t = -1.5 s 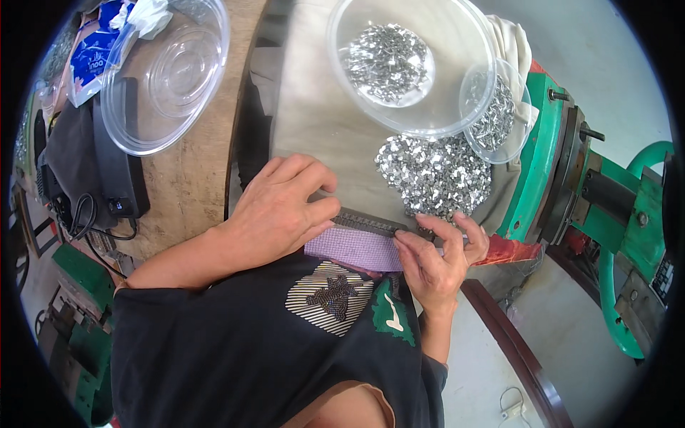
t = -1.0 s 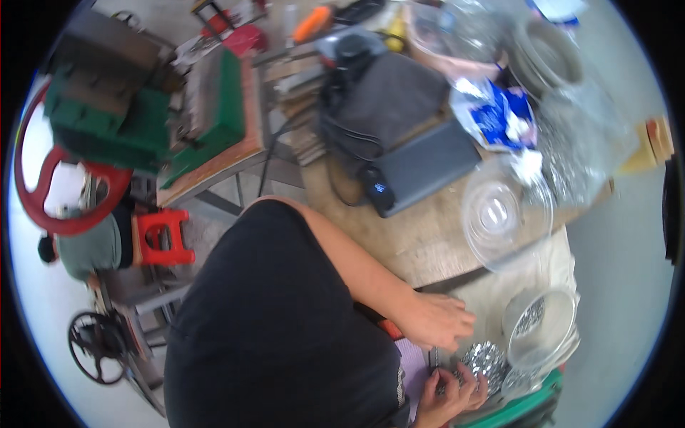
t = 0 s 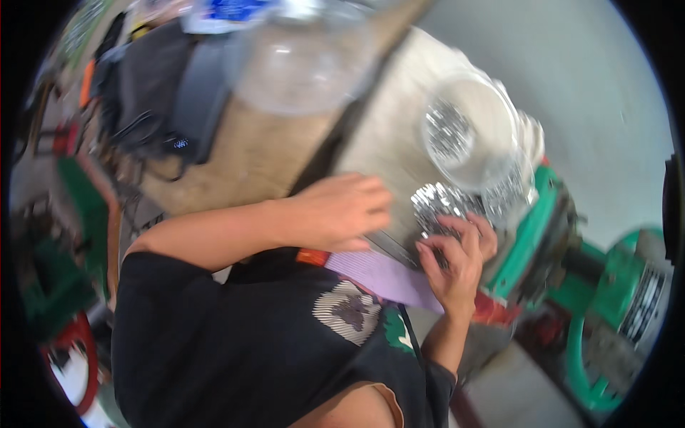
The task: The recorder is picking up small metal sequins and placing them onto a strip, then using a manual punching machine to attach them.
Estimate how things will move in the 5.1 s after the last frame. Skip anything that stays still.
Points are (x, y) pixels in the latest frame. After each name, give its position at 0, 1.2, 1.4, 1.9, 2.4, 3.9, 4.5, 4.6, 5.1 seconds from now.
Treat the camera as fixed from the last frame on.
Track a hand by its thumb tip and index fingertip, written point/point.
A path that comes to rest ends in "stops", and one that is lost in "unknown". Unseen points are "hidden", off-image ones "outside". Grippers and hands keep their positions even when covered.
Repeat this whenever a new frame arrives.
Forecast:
left hand: (360, 249)/(371, 225) (365, 245)/(375, 229) (360, 251)/(371, 232) (398, 238)/(408, 228) (498, 181)/(503, 176) (520, 181)/(516, 176) (533, 188)/(532, 186) (533, 189)/(533, 188) (527, 186)/(524, 183)
right hand: (423, 251)/(427, 246) (506, 195)/(514, 185) (501, 188)/(509, 178) (498, 183)/(499, 180) (501, 181)/(500, 179) (528, 193)/(518, 177) (539, 193)/(531, 179) (541, 192)/(532, 181) (541, 191)/(529, 184)

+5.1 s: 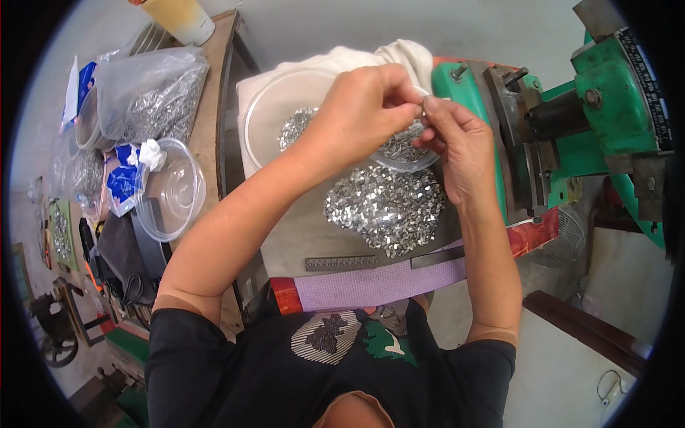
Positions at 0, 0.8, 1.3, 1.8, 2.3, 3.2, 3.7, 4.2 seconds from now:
left hand: (413, 108)/(409, 108) (304, 260)/(304, 246) (311, 279)/(308, 264) stops
right hand: (428, 98)/(417, 103) (345, 248)/(342, 242) (344, 256)/(342, 247) (326, 255)/(331, 249) (323, 259)/(329, 252) (330, 263)/(333, 253) (333, 262)/(335, 251) (335, 261)/(340, 251)

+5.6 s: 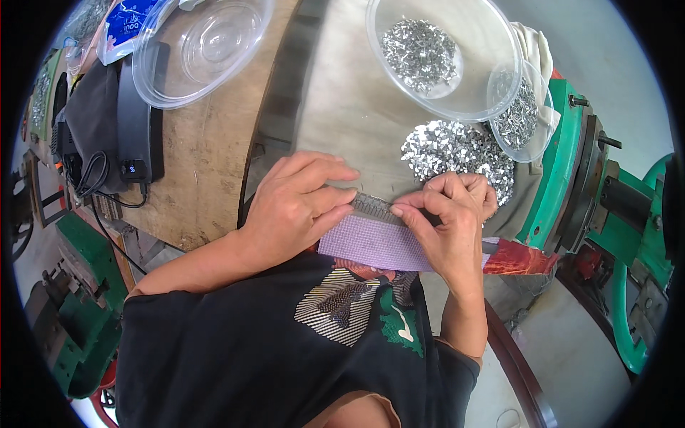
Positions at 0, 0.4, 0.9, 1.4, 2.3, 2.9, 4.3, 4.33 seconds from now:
right hand: (395, 213)/(403, 205) (400, 215)/(409, 206) (405, 217)/(413, 210) (412, 220)/(421, 212) (423, 224)/(431, 217) (432, 226)/(435, 220) (375, 204)/(379, 196) (376, 204)/(380, 196)

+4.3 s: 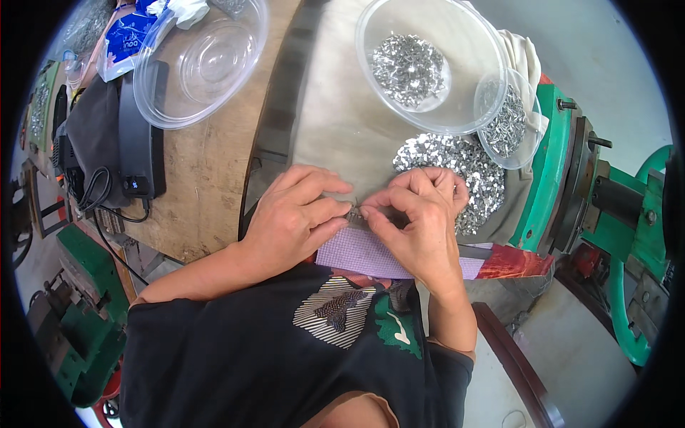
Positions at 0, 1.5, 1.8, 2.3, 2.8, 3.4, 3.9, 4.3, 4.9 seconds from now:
dark slotted metal die strip: (361, 218) (357, 219) (357, 220) (357, 220) (379, 226) stops
right hand: (370, 215)/(374, 208) (366, 215)/(372, 208) (365, 216)/(371, 209) (370, 216)/(376, 208) (520, 135)/(528, 127) (493, 236)/(500, 228) (463, 266)/(479, 248) (456, 267)/(470, 254) (456, 258)/(473, 249)

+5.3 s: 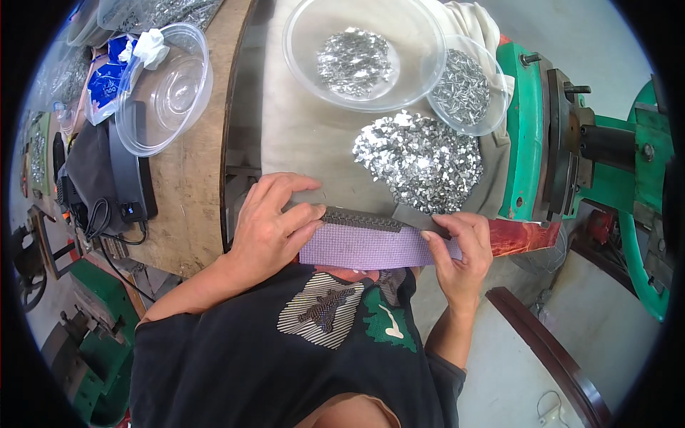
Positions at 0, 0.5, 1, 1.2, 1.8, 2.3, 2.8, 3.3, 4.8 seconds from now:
dark slotted metal die strip: (359, 219) (361, 219) (351, 215) (352, 215) (361, 213) (358, 227) (377, 220) (560, 220) (553, 180)
plain flat steel strip: (421, 221) (408, 214) (366, 217) (355, 216) (363, 222) (359, 225) (375, 214) (562, 222) (556, 180)
left hand: (311, 226)/(314, 212) (315, 226)/(317, 212) (311, 219)/(303, 206) (315, 216)/(305, 208) (322, 225)/(310, 220) (318, 233)/(321, 214) (333, 216)/(351, 199) (561, 185)/(561, 178) (528, 212)/(555, 197)
right hand: (425, 234)/(439, 219) (412, 230)/(425, 213) (382, 230)/(388, 211) (374, 230)/(379, 210) (387, 234)/(397, 212) (387, 243)/(399, 226) (404, 241)/(417, 228) (542, 234)/(558, 239) (569, 185)/(561, 176)

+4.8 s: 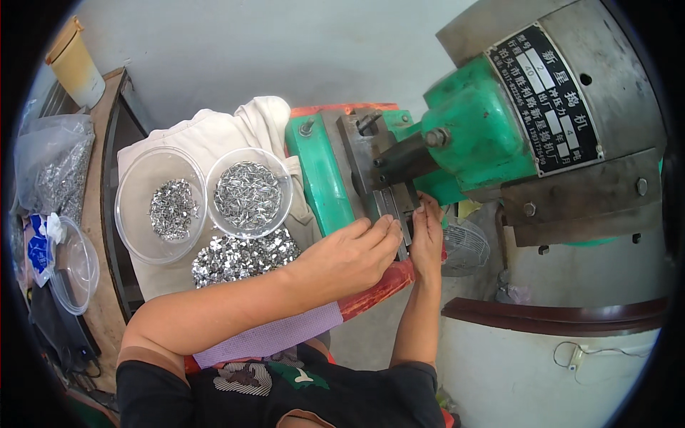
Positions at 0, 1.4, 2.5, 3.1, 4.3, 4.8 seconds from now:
dark slotted metal die strip: (391, 214) (396, 217) (390, 200) (392, 179) (392, 180) (393, 212)
plain flat steel strip: (392, 213) (397, 216) (391, 200) (393, 179) (393, 179) (395, 211)
dark steel die holder block: (389, 219) (391, 219) (383, 202) (383, 181) (382, 181) (385, 214)
left hand: (368, 261)/(392, 232) (390, 259)/(371, 177) (381, 229)/(370, 168) (385, 209)/(372, 149) (388, 213)/(371, 151) (381, 241)/(369, 179)
right hand: (416, 205)/(407, 201) (426, 206)/(414, 199) (644, 204)/(639, 194) (632, 212)/(636, 204) (604, 224)/(617, 221) (631, 207)/(633, 201)

